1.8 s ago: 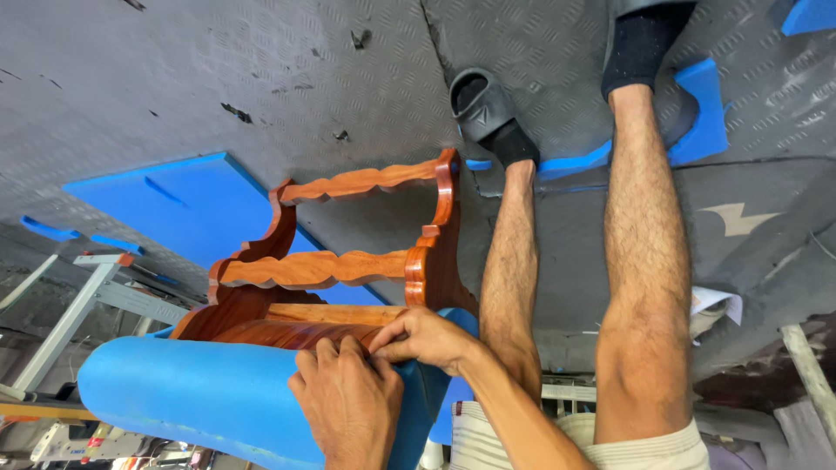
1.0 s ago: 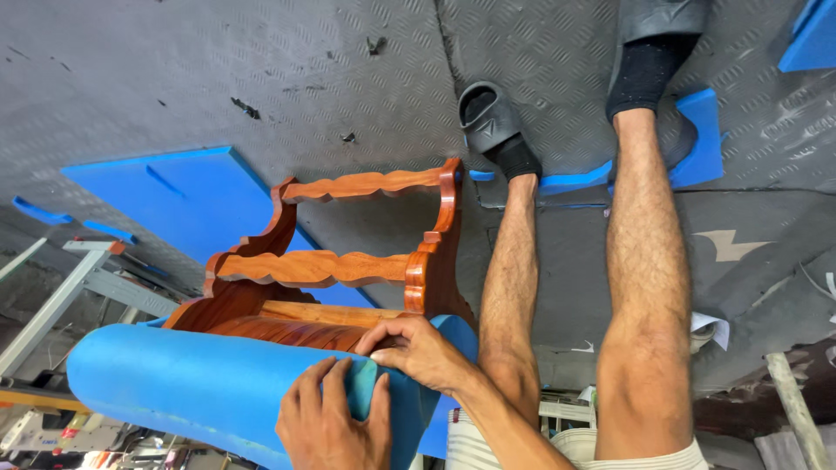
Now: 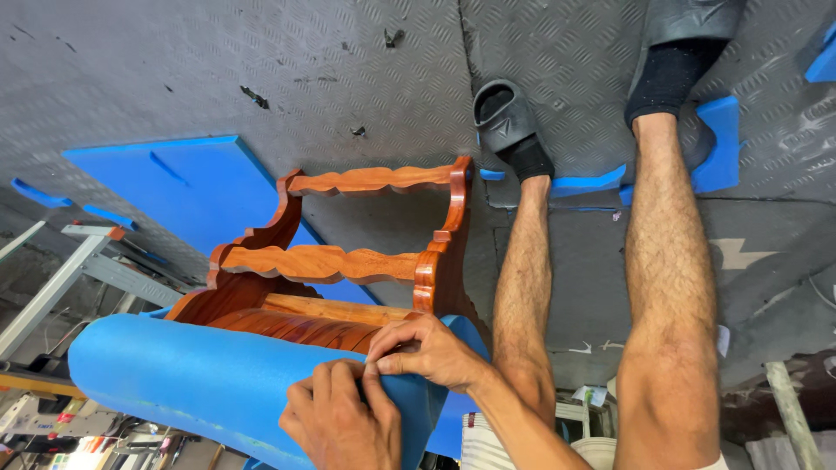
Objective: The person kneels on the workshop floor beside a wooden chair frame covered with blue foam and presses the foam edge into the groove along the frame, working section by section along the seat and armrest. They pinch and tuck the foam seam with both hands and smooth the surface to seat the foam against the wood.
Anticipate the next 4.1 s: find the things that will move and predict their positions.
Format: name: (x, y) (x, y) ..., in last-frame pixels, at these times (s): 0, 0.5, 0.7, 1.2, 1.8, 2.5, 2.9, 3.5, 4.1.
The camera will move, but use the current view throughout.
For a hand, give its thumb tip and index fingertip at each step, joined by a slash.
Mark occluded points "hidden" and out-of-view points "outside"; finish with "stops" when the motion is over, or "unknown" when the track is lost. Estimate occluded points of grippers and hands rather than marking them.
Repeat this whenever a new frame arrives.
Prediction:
left hand: (372, 367)/(363, 372) (385, 376)/(357, 364) (396, 394)/(353, 376) (409, 405)/(377, 402) (393, 394)/(368, 391) (391, 392)/(370, 385) (405, 408)/(355, 411) (397, 402)/(374, 404) (377, 422)/(353, 407)
right hand: (383, 366)/(374, 359) (409, 368)/(396, 350) (402, 375)/(386, 347) (404, 398)/(379, 378) (392, 381)/(376, 363) (397, 380)/(381, 364) (402, 405)/(372, 378) (431, 350)/(408, 342) (404, 331)/(383, 328)

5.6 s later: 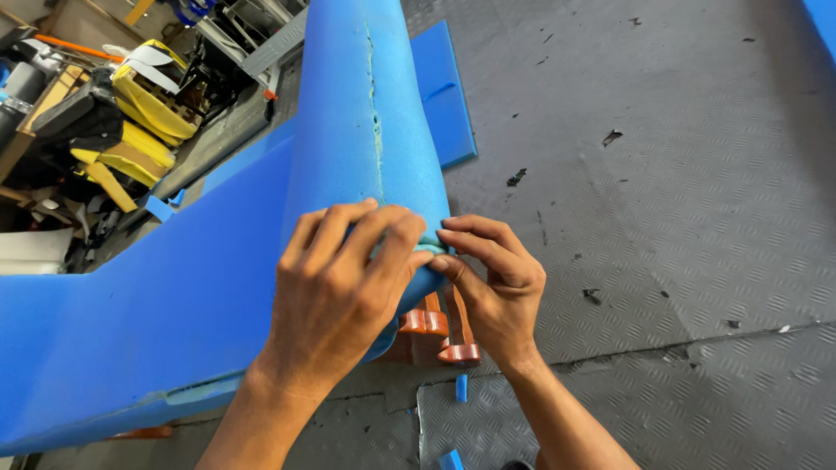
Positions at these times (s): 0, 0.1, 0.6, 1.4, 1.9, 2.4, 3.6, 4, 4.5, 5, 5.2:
left hand: (424, 257)/(414, 224) (425, 257)/(421, 218) (429, 247)/(425, 235) (393, 270)/(379, 250) (397, 249)/(394, 216) (395, 259)/(388, 223) (362, 263)/(347, 217) (358, 242)/(349, 222) (352, 259)/(323, 224) (333, 250)/(300, 227) (335, 241)/(307, 210)
right hand: (436, 261)/(443, 233) (439, 259)/(444, 233) (439, 250)/(442, 228) (410, 259)/(408, 241) (407, 245)/(406, 217) (410, 244)/(409, 212) (369, 246)/(363, 215) (369, 240)/(365, 221) (369, 247)/(359, 209) (340, 249)/(319, 208) (343, 243)/(323, 205)

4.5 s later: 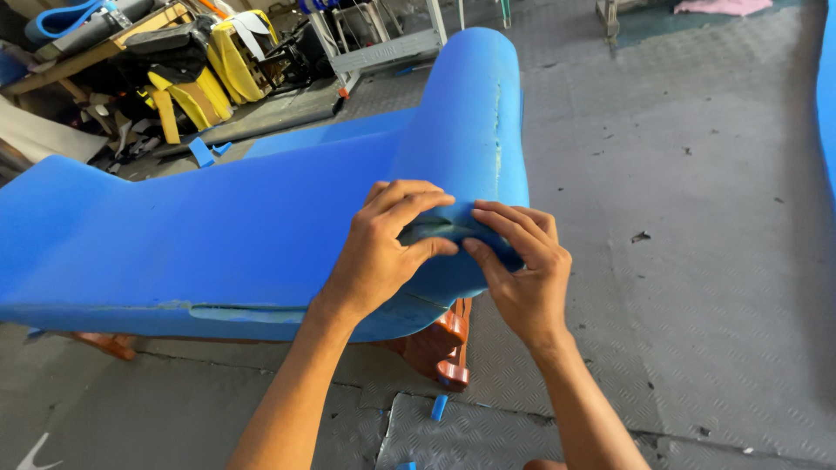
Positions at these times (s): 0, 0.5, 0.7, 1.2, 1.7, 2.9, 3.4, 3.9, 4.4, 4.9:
left hand: (447, 244)/(442, 209) (432, 233)/(417, 206) (436, 227)/(427, 196) (435, 220)/(436, 211) (427, 246)/(405, 226) (425, 223)/(419, 210) (414, 274)/(388, 243) (422, 268)/(406, 256) (424, 297)/(411, 274) (437, 293)/(441, 283)
right hand: (464, 240)/(473, 209) (443, 233)/(442, 197) (446, 230)/(445, 196) (450, 218)/(445, 208) (434, 245)/(422, 203) (431, 217)/(425, 207) (426, 230)/(417, 201) (444, 245)/(428, 200) (460, 289)/(452, 262) (473, 291)/(466, 290)

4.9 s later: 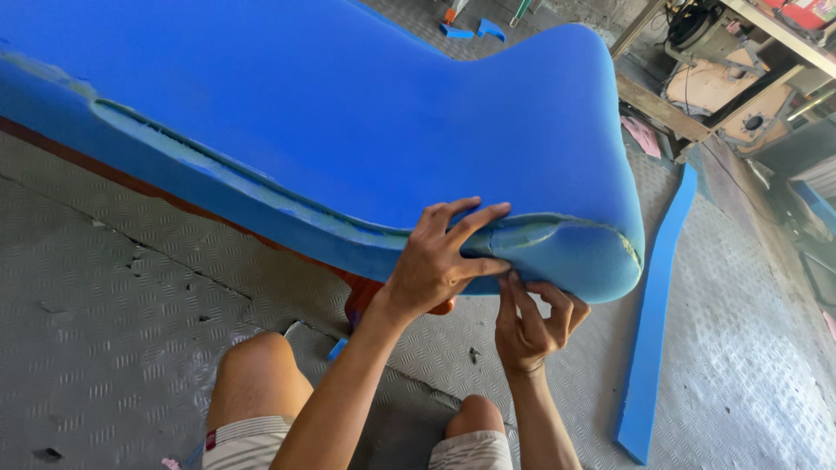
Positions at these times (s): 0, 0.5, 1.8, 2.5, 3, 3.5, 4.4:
left hand: (493, 270)/(505, 265) (492, 268)/(507, 258) (528, 242)/(517, 231) (536, 228)/(532, 210) (537, 229)/(533, 218) (505, 260)/(493, 221) (508, 243)/(506, 222)
right hand: (503, 280)/(509, 278) (507, 290)/(522, 286) (543, 245)/(552, 187) (543, 230)/(545, 201) (543, 225)/(544, 205) (522, 257)/(529, 201) (513, 238)/(514, 217)

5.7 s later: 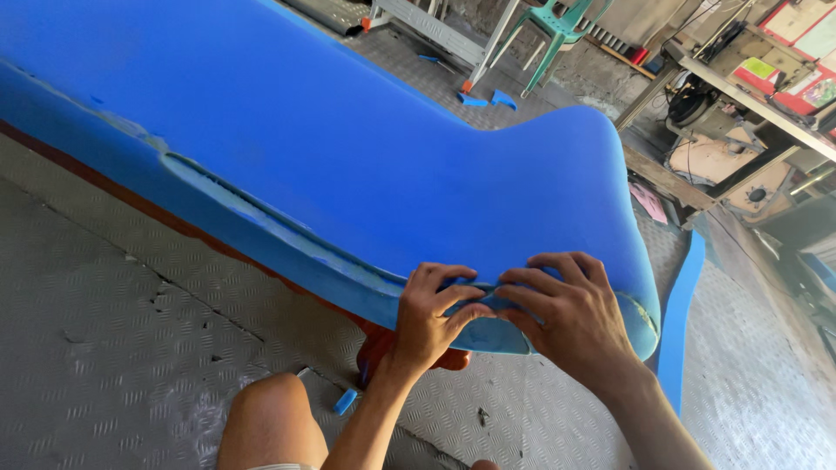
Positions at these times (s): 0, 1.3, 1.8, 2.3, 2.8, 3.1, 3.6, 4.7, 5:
left hand: (491, 312)/(478, 294) (495, 296)/(489, 285) (472, 328)/(471, 281) (463, 317)/(460, 280) (463, 315)/(459, 282) (466, 308)/(461, 286) (467, 300)/(460, 290) (438, 308)/(430, 295) (441, 304)/(439, 277)
right hand: (502, 315)/(501, 291) (504, 292)/(501, 284) (492, 306)/(500, 275) (470, 310)/(474, 276) (471, 305)/(473, 285) (471, 300)/(473, 289) (473, 294)/(473, 291) (448, 306)/(449, 289) (450, 302)/(451, 286)

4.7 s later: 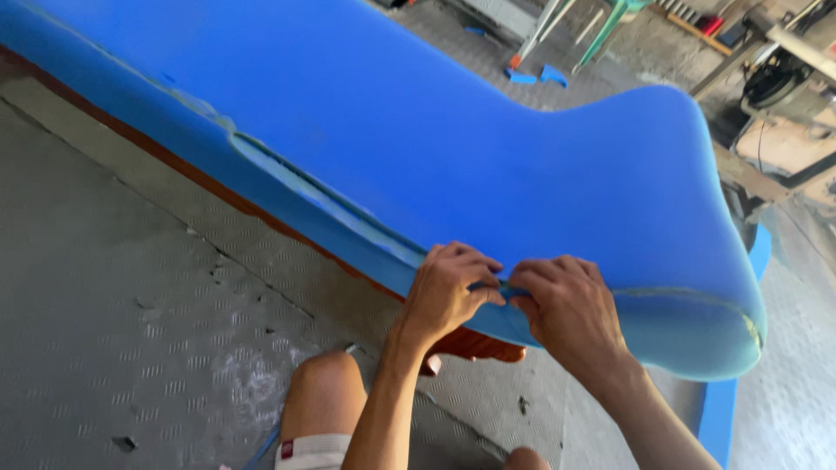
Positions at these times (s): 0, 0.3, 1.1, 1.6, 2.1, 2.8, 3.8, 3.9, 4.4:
left hand: (503, 299)/(495, 286) (506, 296)/(505, 268) (468, 300)/(474, 261) (467, 298)/(471, 268) (472, 283)/(470, 272) (433, 284)/(441, 251) (441, 267)/(442, 262) (441, 264)/(442, 263) (405, 276)/(422, 240)
right hand: (514, 299)/(515, 280) (516, 295)/(517, 278) (491, 302)/(500, 266) (474, 292)/(484, 275) (481, 284)/(482, 283) (448, 291)/(458, 256) (453, 272)/(452, 269) (454, 271)/(451, 270) (415, 277)/(430, 241)

